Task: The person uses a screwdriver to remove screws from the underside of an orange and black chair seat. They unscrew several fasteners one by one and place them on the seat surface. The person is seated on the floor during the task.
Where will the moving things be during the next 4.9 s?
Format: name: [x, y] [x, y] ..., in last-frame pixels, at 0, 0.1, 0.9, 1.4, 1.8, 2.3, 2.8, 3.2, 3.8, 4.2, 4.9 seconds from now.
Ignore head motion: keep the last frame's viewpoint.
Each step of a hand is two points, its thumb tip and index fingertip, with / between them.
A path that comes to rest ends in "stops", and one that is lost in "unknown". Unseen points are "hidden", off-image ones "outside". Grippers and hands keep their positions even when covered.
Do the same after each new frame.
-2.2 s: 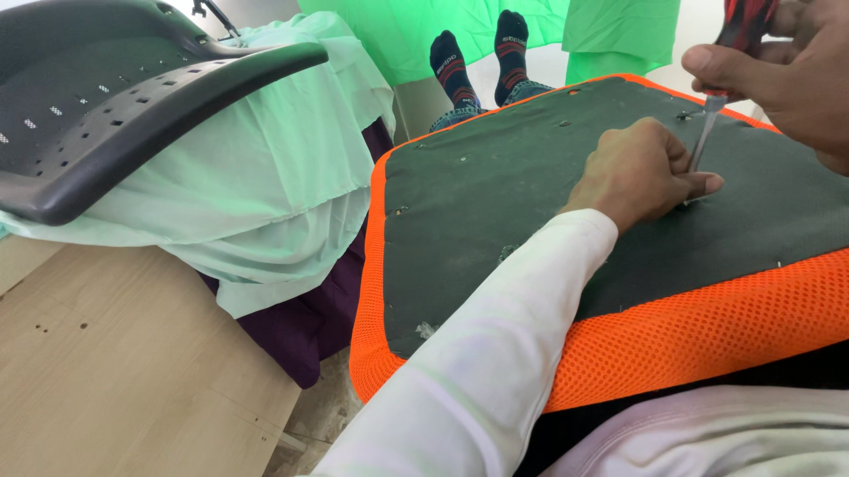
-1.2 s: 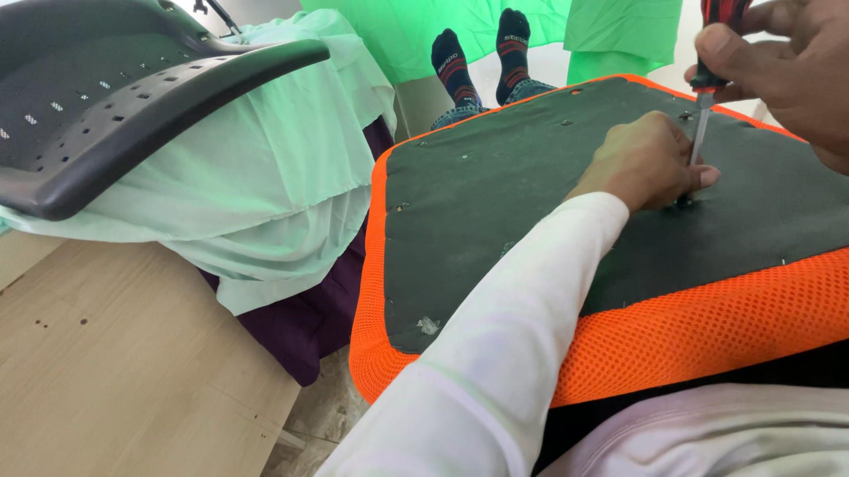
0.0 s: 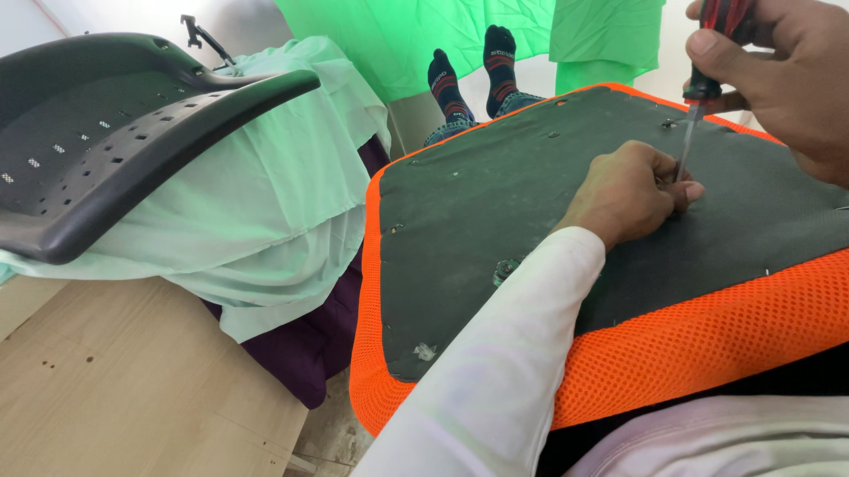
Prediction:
red and black screwdriver: [704, 77] [701, 78] [689, 81] [690, 88] [688, 85] [685, 81] [697, 81] [703, 92] [711, 93] [712, 91] [724, 91]
left hand: [700, 192]/[684, 190] [700, 194]/[681, 193] [703, 182]/[680, 174] [705, 189]/[647, 200] [700, 183]/[673, 197] [699, 191]/[651, 199] [704, 198]/[652, 203] [703, 196]/[680, 193] stops
right hand: [703, 39]/[698, 24] [712, 32]/[697, 22] [703, 44]/[688, 52] [671, 72]/[679, 55] [682, 57]/[676, 53] [677, 67]/[689, 34] [674, 62]/[685, 40] [669, 76]/[681, 54] [678, 78]/[690, 67] [679, 78]/[686, 70] [690, 75]/[703, 70]

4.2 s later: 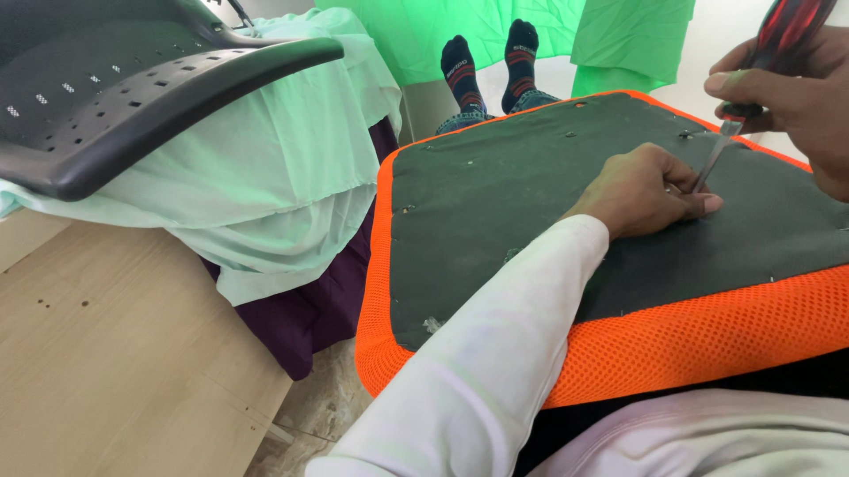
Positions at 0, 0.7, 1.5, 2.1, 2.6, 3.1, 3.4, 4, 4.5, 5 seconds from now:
red and black screwdriver: [746, 101] [758, 102] [787, 115] [774, 107] [783, 105] [768, 99] [754, 97] [737, 102] [689, 93] [689, 86]
left hand: [720, 207]/[697, 203] [717, 211]/[701, 204] [718, 212]/[708, 195] [718, 213]/[697, 201] [715, 196]/[703, 181] [689, 193]/[697, 180] [686, 196]/[691, 184] [688, 194]/[694, 185] [686, 198]/[688, 190] [685, 196]/[685, 190]
right hand: [714, 84]/[722, 78] [727, 83]/[738, 80] [737, 85]/[761, 80] [706, 117]/[732, 134] [712, 109]/[747, 114] [695, 111]/[741, 119] [685, 113]/[732, 116] [664, 119]/[727, 114] [639, 148]/[682, 129] [648, 141]/[688, 116]

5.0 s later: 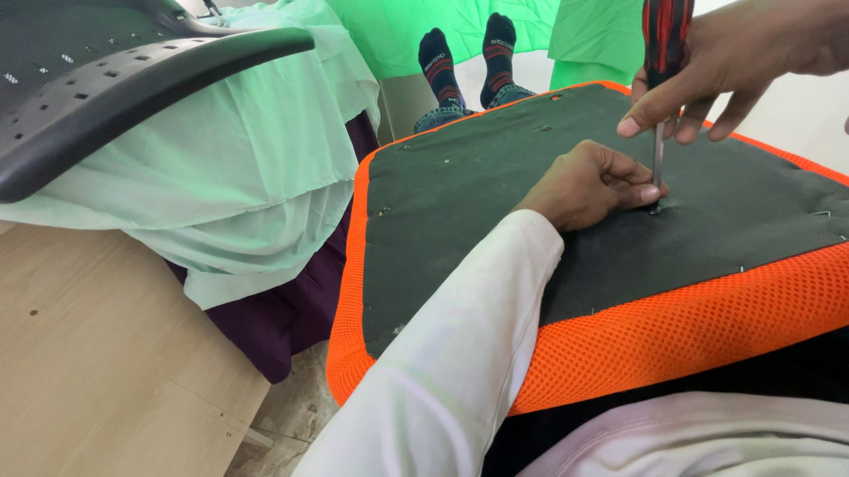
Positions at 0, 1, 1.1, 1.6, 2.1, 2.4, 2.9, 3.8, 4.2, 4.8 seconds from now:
red and black screwdriver: [662, 82] [690, 96] [691, 95] [737, 101] [731, 99] [739, 108] [734, 105] [733, 106] [753, 120] [743, 102]
orange and black chair seat: [576, 228] [576, 228] [576, 228] [576, 228] [576, 228] [576, 228] [576, 228] [581, 227] [580, 229] [594, 238]
left hand: [658, 193]/[658, 188] [658, 202]/[655, 200] [659, 203]/[654, 203] [687, 205]/[673, 198] [691, 207]/[674, 194] [678, 219]/[673, 200] [664, 203]/[668, 203] [696, 208]/[687, 200] [707, 218]/[702, 217] [706, 198]/[688, 216]
right hand: [621, 138]/[661, 113] [702, 104]/[694, 55] [696, 103]/[696, 52] [740, 80]/[739, 71] [744, 89]/[759, 39] [720, 93]/[744, 61] [725, 92]/[731, 74] [714, 111]/[715, 96] [732, 125]/[735, 112] [747, 105]/[759, 67]

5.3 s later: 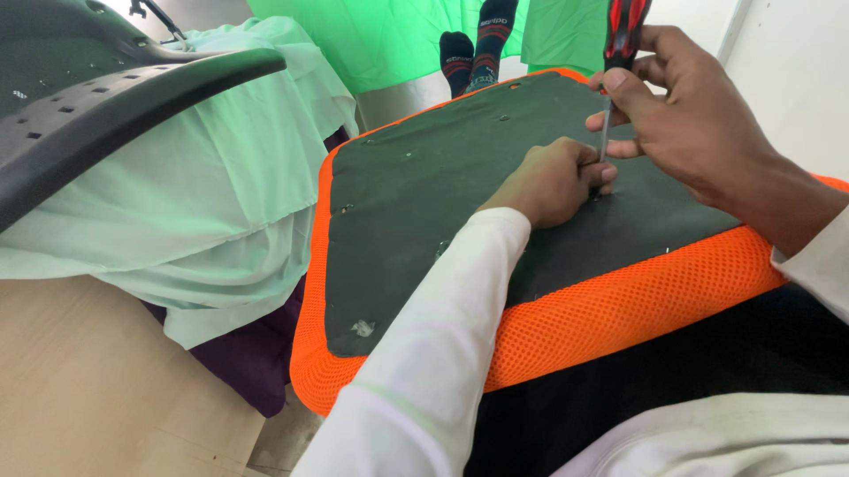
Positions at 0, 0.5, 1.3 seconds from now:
red and black screwdriver: [617, 66] [624, 78] [614, 89]
left hand: [613, 167]/[606, 181] [613, 185]/[592, 176] [612, 178]/[599, 173]

